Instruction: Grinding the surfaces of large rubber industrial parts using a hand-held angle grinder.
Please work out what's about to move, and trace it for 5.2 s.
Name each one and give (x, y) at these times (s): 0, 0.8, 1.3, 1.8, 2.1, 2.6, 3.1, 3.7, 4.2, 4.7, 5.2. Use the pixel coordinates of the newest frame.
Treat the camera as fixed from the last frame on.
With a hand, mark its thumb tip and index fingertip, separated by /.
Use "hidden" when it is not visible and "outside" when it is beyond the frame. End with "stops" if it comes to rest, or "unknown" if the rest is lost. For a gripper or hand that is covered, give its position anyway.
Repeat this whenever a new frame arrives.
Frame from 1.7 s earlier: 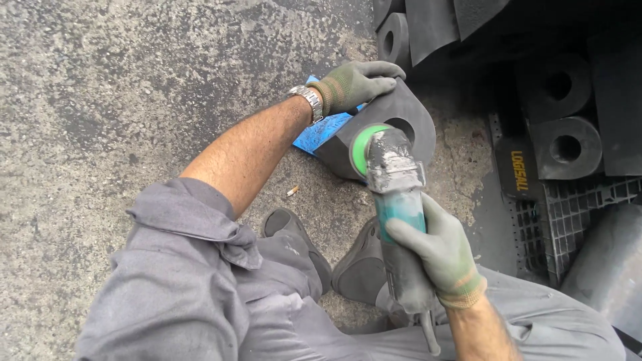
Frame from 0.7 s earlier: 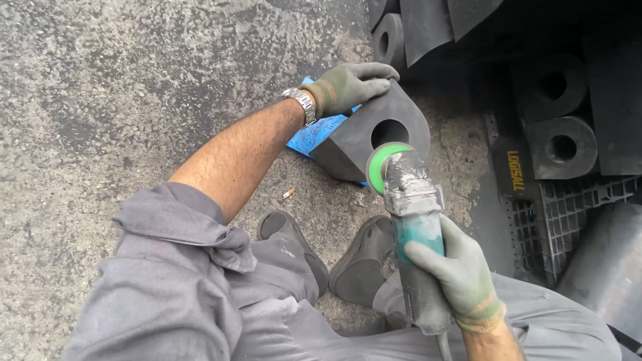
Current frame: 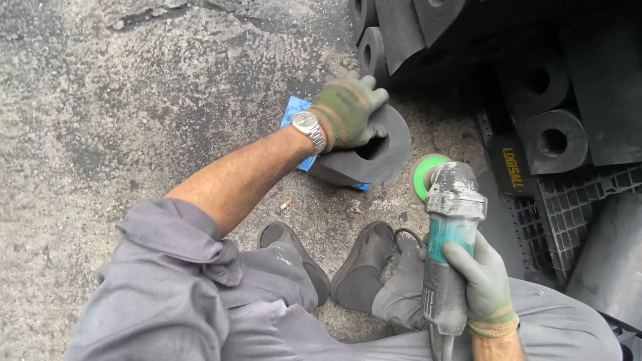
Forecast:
teal angle grinder with green disc: (451, 236) (420, 222) (410, 227) (421, 231) (404, 229) (394, 214) (397, 205) (387, 186) (376, 175) (497, 241) (501, 255)
D-shaped black rubber block with bore: (363, 150) (369, 140) (367, 138) (369, 139) (365, 142) (365, 136) (365, 133) (368, 144) (371, 142) (365, 145) (365, 144)
blue rectangular base plate: (297, 112) (302, 169) stops
left hand: (382, 134)/(375, 102) (373, 107)/(348, 101) (372, 106)/(348, 104) (372, 107)/(350, 102) (370, 107)/(354, 99) (365, 100)/(354, 99) (362, 97)/(351, 103) (330, 90)/(336, 118) (326, 92)/(331, 118) (337, 105)/(338, 85) (444, 223)/(450, 191)
right hand: (449, 244)/(440, 223) (414, 240)/(412, 217) (404, 250)/(405, 225) (414, 249)/(412, 228) (395, 250)/(396, 224) (387, 233)/(389, 208) (390, 222)/(389, 204) (383, 202)/(383, 183) (371, 190)/(375, 171) (499, 259)/(482, 237) (501, 262)/(485, 244)

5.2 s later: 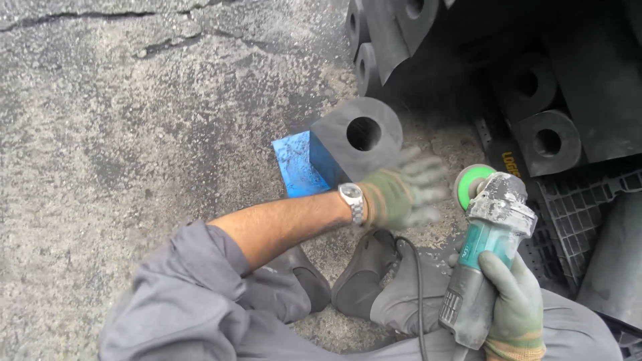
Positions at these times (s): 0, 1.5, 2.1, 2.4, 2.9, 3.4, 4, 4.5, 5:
teal angle grinder with green disc: (490, 246) (493, 263) (484, 255) (477, 262) (458, 262) (452, 269) (326, 250) (306, 257) (367, 240)
D-shaped black rubber block with bore: (354, 143) (359, 154) (354, 139) (326, 116) (262, 141) (315, 153) (325, 150) (328, 153) (327, 156)
left hand: (432, 217)/(440, 186) (363, 136)/(356, 100) (381, 180)/(358, 152) (346, 132)/(321, 116) (206, 130)/(209, 134) (265, 173)/(266, 162) (268, 170)/(269, 172) stops
right hand: (488, 252)/(475, 236) (498, 271)/(480, 262) (489, 264)/(474, 257) (481, 269)/(467, 261) (461, 272)/(450, 260) (456, 283)/(445, 264) (317, 270)/(325, 241) (297, 275)/(304, 248) (357, 250)/(364, 232)

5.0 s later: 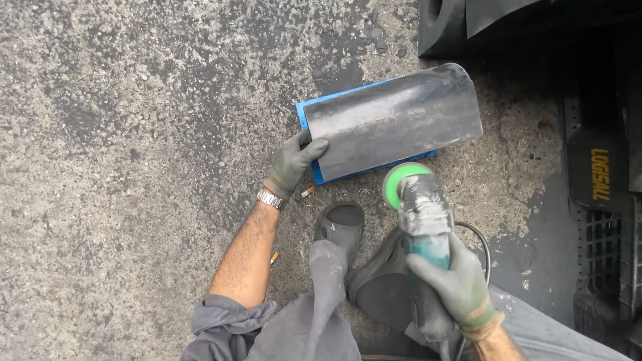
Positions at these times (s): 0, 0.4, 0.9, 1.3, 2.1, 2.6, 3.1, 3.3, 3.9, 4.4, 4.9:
teal angle grinder with green disc: (427, 244) (355, 251) (420, 234) (420, 232) (476, 209) (499, 201) (534, 199) (580, 220) (589, 283) (623, 303) (594, 297)
D-shaped black rubber block with bore: (393, 121) (393, 118) (390, 122) (386, 123) (387, 120) (384, 120) (384, 115) (382, 114) (391, 103) (419, 135) (487, 134)
left hand: (324, 139)/(321, 132) (322, 141)/(319, 136) (320, 143)/(316, 136) (317, 142)/(316, 134) (319, 139)/(312, 131) (317, 137)/(317, 134) (317, 134)/(315, 129) (315, 131)/(314, 134) (479, 133)/(478, 121) (449, 146)/(453, 118) (495, 170)/(492, 122)
right hand: (414, 255)/(424, 230) (342, 273)/(353, 237) (405, 250)/(415, 229) (405, 250)/(414, 223) (465, 220)/(468, 205) (487, 210)/(488, 200) (520, 208)/(517, 193) (580, 227)/(556, 214) (593, 288)/(571, 268) (625, 309)/(599, 285) (597, 303)/(577, 279)

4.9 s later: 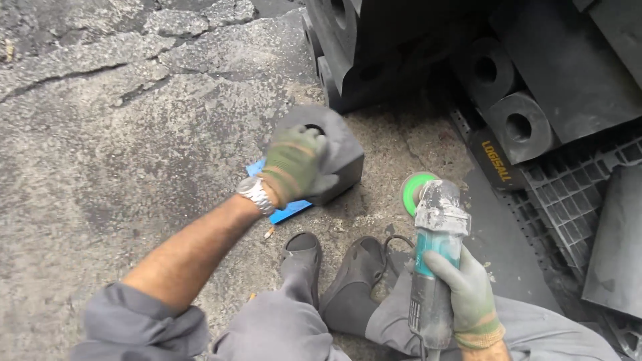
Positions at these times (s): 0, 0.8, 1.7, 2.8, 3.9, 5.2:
teal angle grinder with green disc: (436, 251) (430, 248) (350, 220) (356, 217) (325, 211) (323, 193)
D-shaped black rubber block with bore: (321, 155) (315, 140) (316, 140) (312, 138) (318, 131) (323, 134)
left hand: (338, 178)/(321, 147) (336, 163)/(315, 144) (297, 110)/(303, 93) (298, 111)/(303, 95) (291, 107)/(302, 93) (296, 108)/(308, 95)
right hand: (434, 253)/(427, 242) (433, 262)/(421, 241) (345, 233)/(351, 211) (351, 230)/(357, 209) (319, 231)/(327, 208) (314, 211)/(329, 194)

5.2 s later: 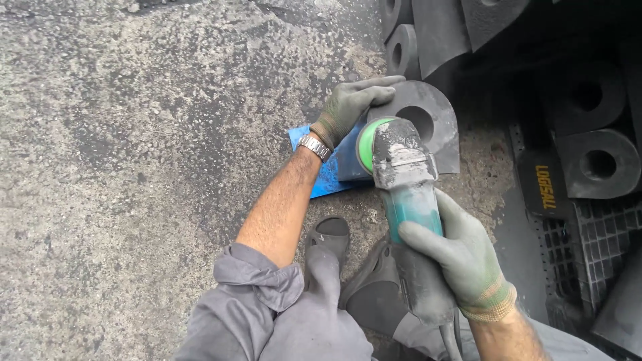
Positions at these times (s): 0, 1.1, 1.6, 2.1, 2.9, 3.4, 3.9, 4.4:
teal angle grinder with green disc: (411, 206) (432, 232) (530, 265) (512, 273) (473, 258) (444, 250) (461, 254) (433, 255)
D-shaped black rubber block with bore: (403, 130) (404, 133) (410, 133) (435, 136) (397, 147) stops
blue rectangular base plate: (326, 170) (326, 170) (326, 170) (326, 170) (337, 170) (305, 129) stops
left hand: (384, 92)/(396, 79) (386, 94)/(396, 82) (395, 93)/(391, 82) (459, 167)/(431, 132) (390, 122)/(387, 87) (387, 115)/(383, 89) stops
right hand: (407, 227)/(408, 204) (428, 242)/(422, 212) (519, 329)/(499, 287) (507, 322)/(482, 284) (476, 268)/(453, 242) (443, 261)/(433, 241) (447, 264)/(436, 242) (433, 265)/(425, 244)

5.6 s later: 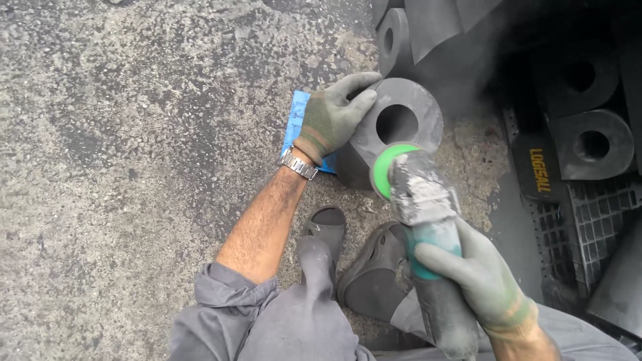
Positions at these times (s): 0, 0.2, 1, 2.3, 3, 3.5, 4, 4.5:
teal angle grinder with green disc: (431, 239) (453, 253) (455, 247) (454, 242) (442, 223) (447, 235) (455, 237) (446, 235)
left hand: (371, 92)/(376, 74) (372, 95)/(377, 77) (362, 92)/(375, 78) (354, 89)/(374, 76) stops
right hand: (437, 256)/(425, 240) (444, 257)/(432, 238) (447, 250)/(432, 231) (451, 247)/(435, 229) (443, 230)/(427, 218) (432, 235)/(419, 218) (447, 235)/(431, 217) (442, 237)/(427, 220)

